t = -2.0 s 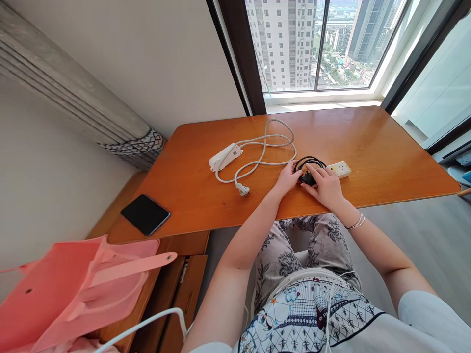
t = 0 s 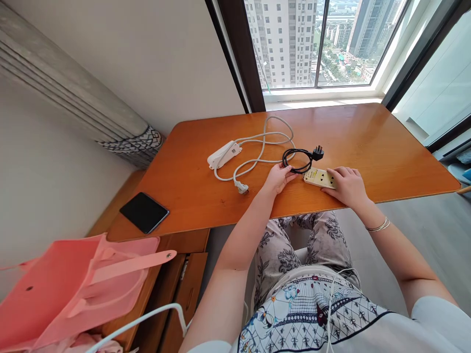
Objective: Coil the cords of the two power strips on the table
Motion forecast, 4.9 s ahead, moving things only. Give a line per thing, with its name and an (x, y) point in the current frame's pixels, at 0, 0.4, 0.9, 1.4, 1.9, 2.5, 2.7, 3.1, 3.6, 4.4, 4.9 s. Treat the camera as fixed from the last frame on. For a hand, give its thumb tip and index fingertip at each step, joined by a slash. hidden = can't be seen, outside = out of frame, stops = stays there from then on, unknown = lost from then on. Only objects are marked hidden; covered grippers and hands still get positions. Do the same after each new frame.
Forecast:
cream power strip with black cord: (319, 177) (319, 183) (322, 172) (315, 164) (316, 161) (317, 158) (318, 158) (317, 159) (317, 159) (345, 128) (350, 119)
left hand: (294, 166)/(289, 165) (293, 167)/(287, 164) (301, 176)/(304, 166) (295, 174)/(298, 166) (297, 176)/(299, 171) (292, 183)/(300, 179) (293, 183)/(300, 180) (300, 186)/(303, 181) (305, 186)/(305, 180) stops
right hand: (322, 186)/(326, 171) (321, 192)/(327, 179) (333, 167)/(316, 162) (322, 174)/(309, 159) (307, 186)/(302, 175) (305, 188)/(299, 175) (304, 188)/(300, 175) (308, 186)/(303, 179) (308, 183)/(307, 180) (349, 147)/(349, 146) (349, 134)/(351, 135)

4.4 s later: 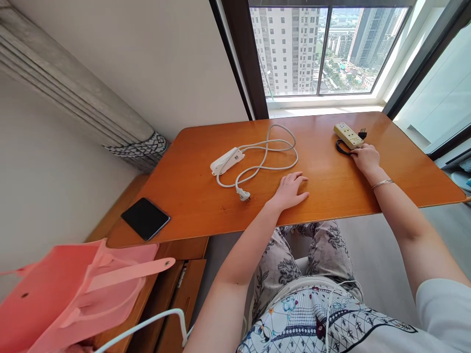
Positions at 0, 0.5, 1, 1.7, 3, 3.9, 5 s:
cream power strip with black cord: (347, 136) (352, 126) stops
left hand: (307, 194)/(308, 182) (307, 195)/(307, 184) (307, 194)/(307, 183) (265, 170)/(260, 158) (281, 174)/(283, 166) (260, 154)/(267, 166) (273, 160)/(280, 169)
right hand: (351, 154)/(351, 153) (352, 141)/(353, 143) (335, 153)/(340, 144) (314, 174)/(313, 168) (305, 179)/(302, 170) (329, 169)/(321, 162) (391, 142)/(377, 149)

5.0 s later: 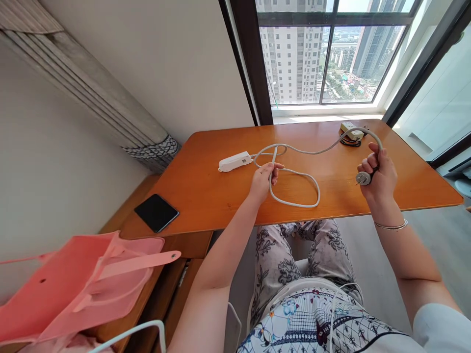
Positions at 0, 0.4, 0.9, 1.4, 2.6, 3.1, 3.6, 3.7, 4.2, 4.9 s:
white power strip with grey-white cord: (235, 162) (235, 162) (234, 160) (238, 161) (235, 165) (196, 165) (197, 171) (199, 171) (199, 171) (203, 170)
left hand: (275, 161)/(282, 170) (277, 168)/(272, 157) (262, 154)/(259, 157) (271, 158)/(275, 161) (273, 164)/(262, 174) (229, 154)/(221, 163) (245, 161)/(243, 163) (257, 164)/(257, 160) (314, 184)/(312, 194) (294, 157)/(293, 155)
right hand: (383, 143)/(372, 150) (452, 135)/(429, 130) outside/(465, 136) (374, 154)/(370, 155) (437, 126)/(430, 125) unknown

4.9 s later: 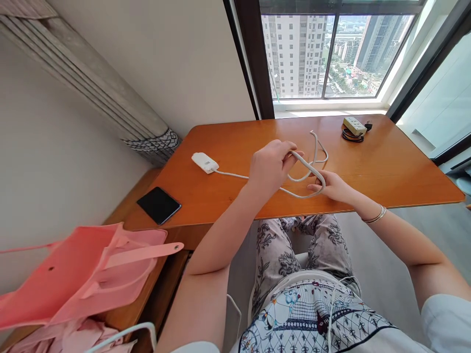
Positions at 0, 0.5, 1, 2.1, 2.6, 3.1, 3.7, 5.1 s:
white power strip with grey-white cord: (205, 163) (206, 161) (205, 162) (211, 165) (201, 164) (201, 163) (203, 163) (230, 164)
left hand: (297, 151)/(295, 149) (292, 144)/(303, 142) (290, 169)/(293, 162) unknown
right hand: (307, 186)/(307, 179) (321, 168)/(327, 164) (324, 155)/(325, 160) (389, 152)/(392, 152) (470, 65)/(421, 100) (391, 65)/(369, 85) (366, 103)/(352, 110) (429, 135)/(422, 144)

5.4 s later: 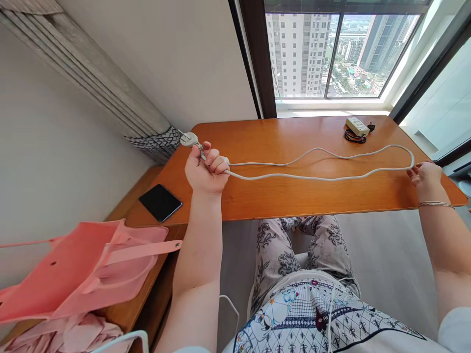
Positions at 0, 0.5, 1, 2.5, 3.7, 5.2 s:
white power strip with grey-white cord: (232, 168) (217, 159) stops
left hand: (196, 143)/(203, 145) (269, 151)/(277, 161) (264, 155)/(273, 162) (294, 181)/(299, 189) (301, 190)/(312, 184) (257, 185)/(264, 196)
right hand: (417, 154)/(422, 154) (308, 209)/(304, 191) (300, 204)/(296, 200) (329, 173)/(329, 178) (311, 202)/(302, 196) (317, 217)/(334, 220)

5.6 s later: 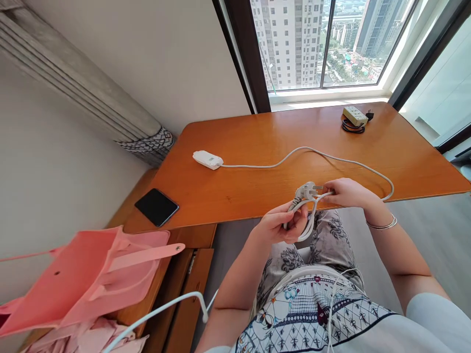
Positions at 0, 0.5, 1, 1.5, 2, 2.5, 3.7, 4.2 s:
left hand: (293, 213)/(303, 218) (311, 206)/(318, 203) (309, 198)/(311, 186) (303, 196)/(303, 203) (281, 202)/(279, 208) (286, 204)/(278, 207) (286, 187)/(300, 201) (278, 180)/(290, 201)
right hand: (320, 199)/(329, 200) (322, 185)/(316, 176) (303, 206)/(308, 175) (307, 214)/(310, 172) (305, 191)/(298, 184) (313, 178)/(310, 187) (310, 179)/(321, 195) (321, 171)/(306, 190)

